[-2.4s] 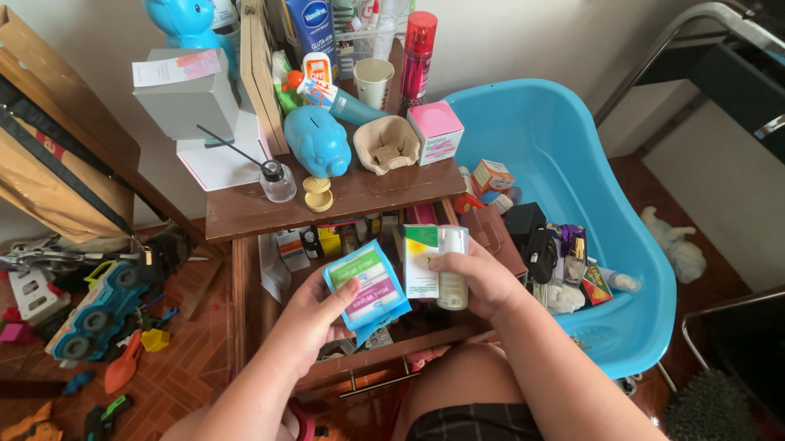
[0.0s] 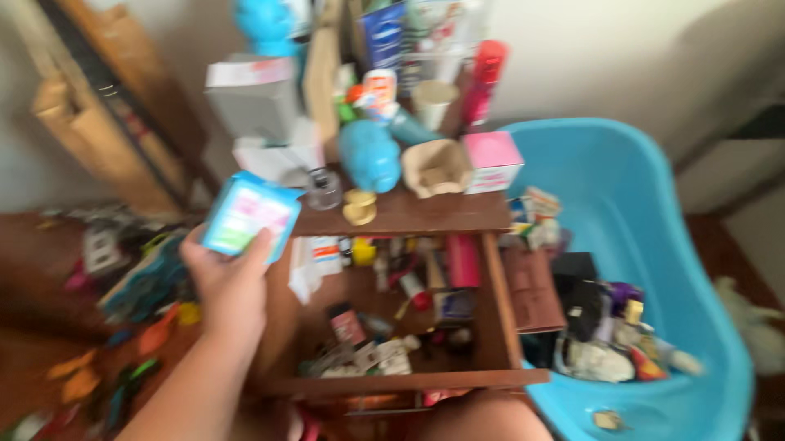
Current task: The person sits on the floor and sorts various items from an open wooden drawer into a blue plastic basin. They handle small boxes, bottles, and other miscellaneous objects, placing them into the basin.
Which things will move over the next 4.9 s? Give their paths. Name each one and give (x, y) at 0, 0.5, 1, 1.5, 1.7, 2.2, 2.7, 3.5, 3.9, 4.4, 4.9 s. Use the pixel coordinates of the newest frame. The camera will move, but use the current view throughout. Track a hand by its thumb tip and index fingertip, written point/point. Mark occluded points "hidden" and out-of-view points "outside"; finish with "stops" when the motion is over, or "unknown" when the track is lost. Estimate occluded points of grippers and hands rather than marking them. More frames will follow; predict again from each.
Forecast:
blue pack of mini wipes: (251, 218) (248, 224) (253, 174) (265, 175) stops
red and black zip case: hidden hidden hidden hidden hidden (379, 233) (377, 304) (374, 316) (366, 326) (354, 344) (458, 276)
small yellow box: (363, 251) (363, 251) (363, 251) (363, 251) (363, 251) (363, 251) (363, 251) (362, 278) (362, 291) (364, 292) (489, 226)
left hand: (266, 228)/(222, 215) (259, 236)/(218, 211) (264, 201)/(226, 169) (355, 283)/(344, 236) (353, 261)/(340, 231) (368, 242)/(355, 228) (362, 317)/(367, 271) (348, 277)/(362, 251) (362, 303)/(364, 276) (360, 297)/(365, 275) (364, 304)/(368, 292)

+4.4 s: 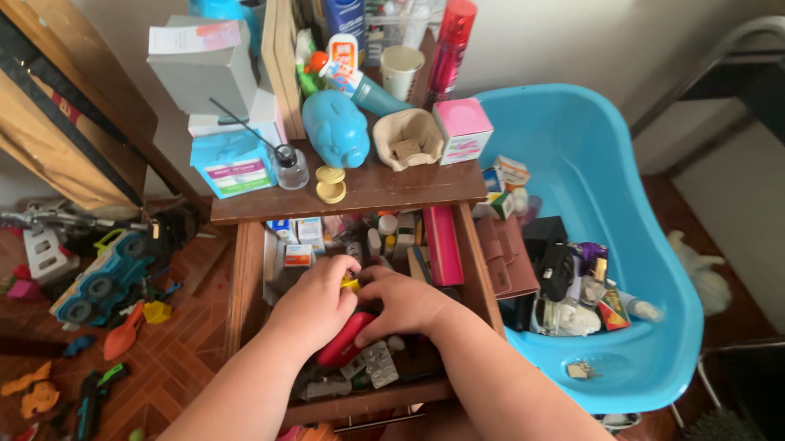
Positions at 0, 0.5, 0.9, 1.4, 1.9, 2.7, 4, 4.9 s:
red and black zip case: (345, 339) (446, 256) (551, 247) (546, 230) (545, 219) stops
small yellow box: (351, 285) (473, 199) (586, 211) (575, 199) (578, 197) (561, 186) stops
bunch of pill blister packs with a pink packet: (324, 380) (324, 380) (324, 380) (324, 380) (324, 380) hidden (356, 374) (371, 304)
left hand: (348, 290)/(351, 267) (352, 297)/(355, 284) (347, 328)/(352, 323) (342, 328)/(347, 323) (335, 332)/(337, 330) (337, 372)/(373, 317) (367, 385)/(345, 374) (375, 309)/(379, 312)
right hand: (366, 346)/(353, 304) (465, 283)/(460, 239) (560, 259)/(567, 235) (547, 241)/(563, 214) (541, 235)/(560, 210) (435, 304)/(438, 288) (422, 339)/(429, 328) (416, 301)/(417, 277)

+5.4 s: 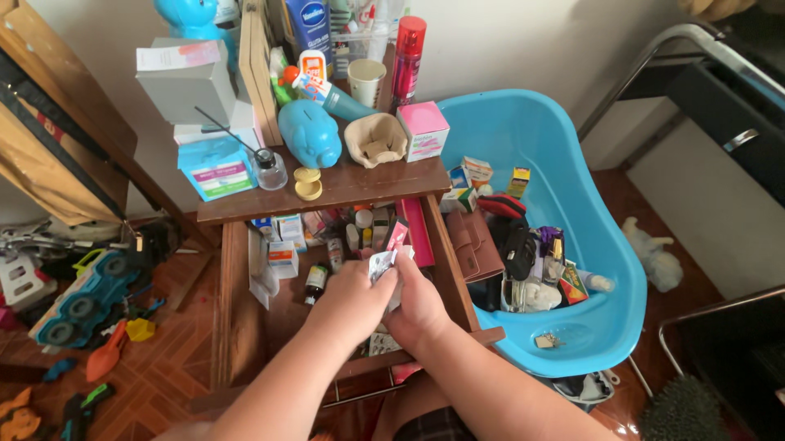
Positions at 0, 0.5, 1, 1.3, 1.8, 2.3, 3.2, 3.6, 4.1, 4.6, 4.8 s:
bunch of pill blister packs with a pink packet: (388, 257) (386, 255) (547, 234) (558, 264) (537, 282) stops
handful of small cosmetic containers: hidden hidden hidden hidden hidden hidden (387, 337) (381, 339) (372, 323) (363, 316) (344, 293)
left hand: (392, 269)/(380, 261) (364, 246)/(357, 247) (361, 342)/(354, 338) (352, 352)/(343, 351) (384, 329)/(381, 286) (401, 328)/(403, 271) (356, 347)/(403, 338) (343, 352)/(397, 353) (347, 353)/(381, 352) (344, 342)/(375, 297) (341, 326)/(360, 268)
right hand: (400, 249)/(373, 251) (386, 255)/(373, 247) (548, 230)/(543, 222) (563, 259)/(572, 253) (562, 256)/(593, 237) (502, 272)/(508, 254) (445, 289)/(442, 278) (439, 295)/(438, 281) (438, 300)/(437, 287) (439, 300)/(438, 288) (427, 298)/(426, 279)

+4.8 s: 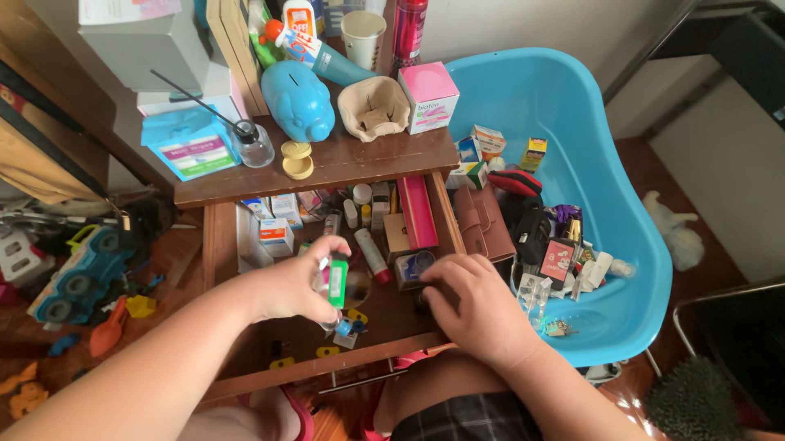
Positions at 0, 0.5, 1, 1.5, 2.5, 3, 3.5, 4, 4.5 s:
handful of small cosmetic containers: (335, 284) (311, 258) (426, 203) (566, 205) hidden hidden hidden hidden hidden
dark medicine bottle with white label: (307, 261) (307, 261) (307, 261) (307, 261) (307, 261) (307, 261) (298, 273) (321, 292) (400, 243)
small pink hairbrush: (344, 257) (344, 257) (344, 257) (344, 257) (344, 257) (344, 257) (333, 297) (315, 283) (425, 228)
white and red ointment tube: (331, 227) (331, 227) (331, 227) (331, 227) (331, 227) (331, 227) (328, 232) (336, 239) (396, 223)
left hand: (332, 321)/(352, 256) (293, 283)/(294, 219) (426, 226)/(398, 170) (573, 223)/(539, 149) (307, 331)/(306, 310) (312, 360)/(304, 357) (318, 353)/(311, 349) (309, 349)/(305, 346) (306, 353)/(305, 347)
right hand: (425, 293)/(423, 272) (389, 262)/(363, 245) (480, 204)/(462, 185) (576, 205)/(566, 193) (583, 195)/(593, 183) (344, 275)/(314, 258) (337, 281)/(293, 267) (336, 291)/(305, 284) (418, 252)/(380, 226)

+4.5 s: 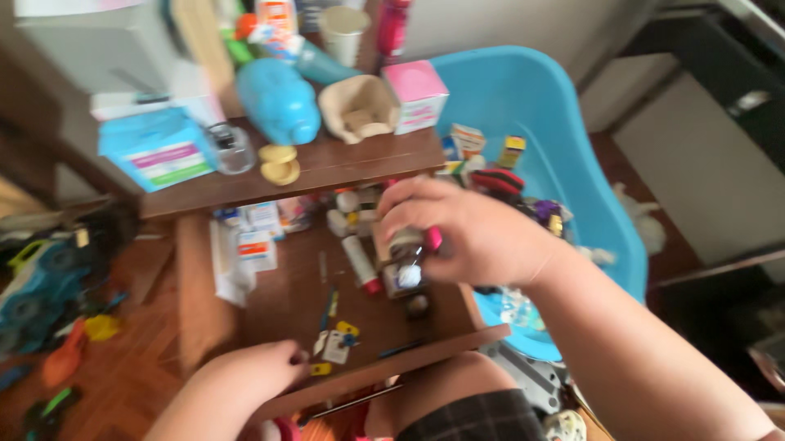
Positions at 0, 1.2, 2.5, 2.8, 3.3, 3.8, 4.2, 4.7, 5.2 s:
dark medicine bottle with white label: (406, 255) (546, 219) stops
small pink hairbrush: (433, 239) (553, 234) (560, 252) stops
thin blue and yellow pen-like tool: (330, 309) hidden hidden hidden (245, 268) (243, 259) stops
left hand: (302, 372)/(299, 364) (332, 337)/(357, 304) (341, 362)/(346, 349) (329, 341)/(332, 335) (245, 307)/(251, 311) stops
right hand: (430, 266)/(393, 241) (557, 245)/(538, 205) (361, 310)/(347, 297) (370, 317)/(365, 313) (332, 330)/(305, 326) (326, 337)/(302, 330) (328, 342)/(299, 341) (341, 354)/(319, 349) (344, 346)/(338, 343)

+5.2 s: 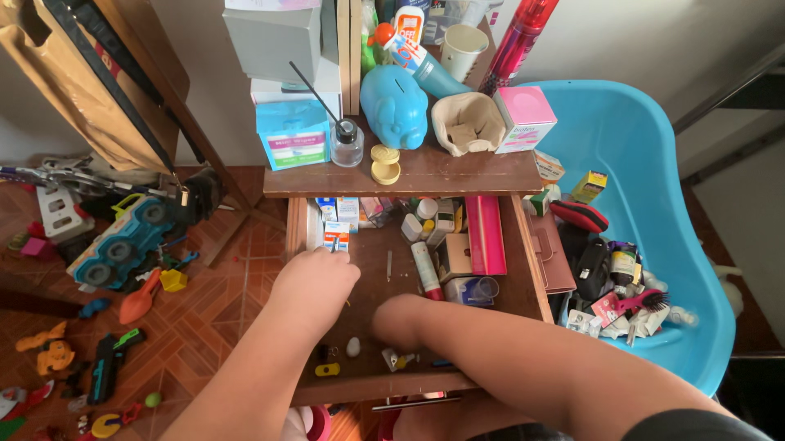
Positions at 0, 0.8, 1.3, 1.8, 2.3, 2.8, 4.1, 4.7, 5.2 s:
bunch of keys with yellow and white tags: (396, 359) (405, 363) (419, 360) (397, 327) (510, 323) (654, 317) (640, 351) hidden hidden
thin blue and yellow pen-like tool: (335, 245) (337, 244) (336, 244) (355, 239) (523, 248) (644, 297) hidden hidden hidden
left hand: (330, 290)/(335, 289) (334, 285)/(339, 287) (336, 285)/(338, 289) (351, 288)/(355, 287) (511, 303)/(531, 295) (419, 315)/(422, 286) (343, 372)/(350, 341) (347, 372)/(352, 349) (357, 373)/(358, 356)
right hand: (402, 347)/(395, 343) (410, 364)/(400, 362) (401, 369)/(395, 368) (400, 328)/(387, 324) (496, 256)/(474, 250) (670, 283)/(644, 280) (634, 322)/(634, 304) (438, 362)/(409, 336) (424, 367)/(414, 352)

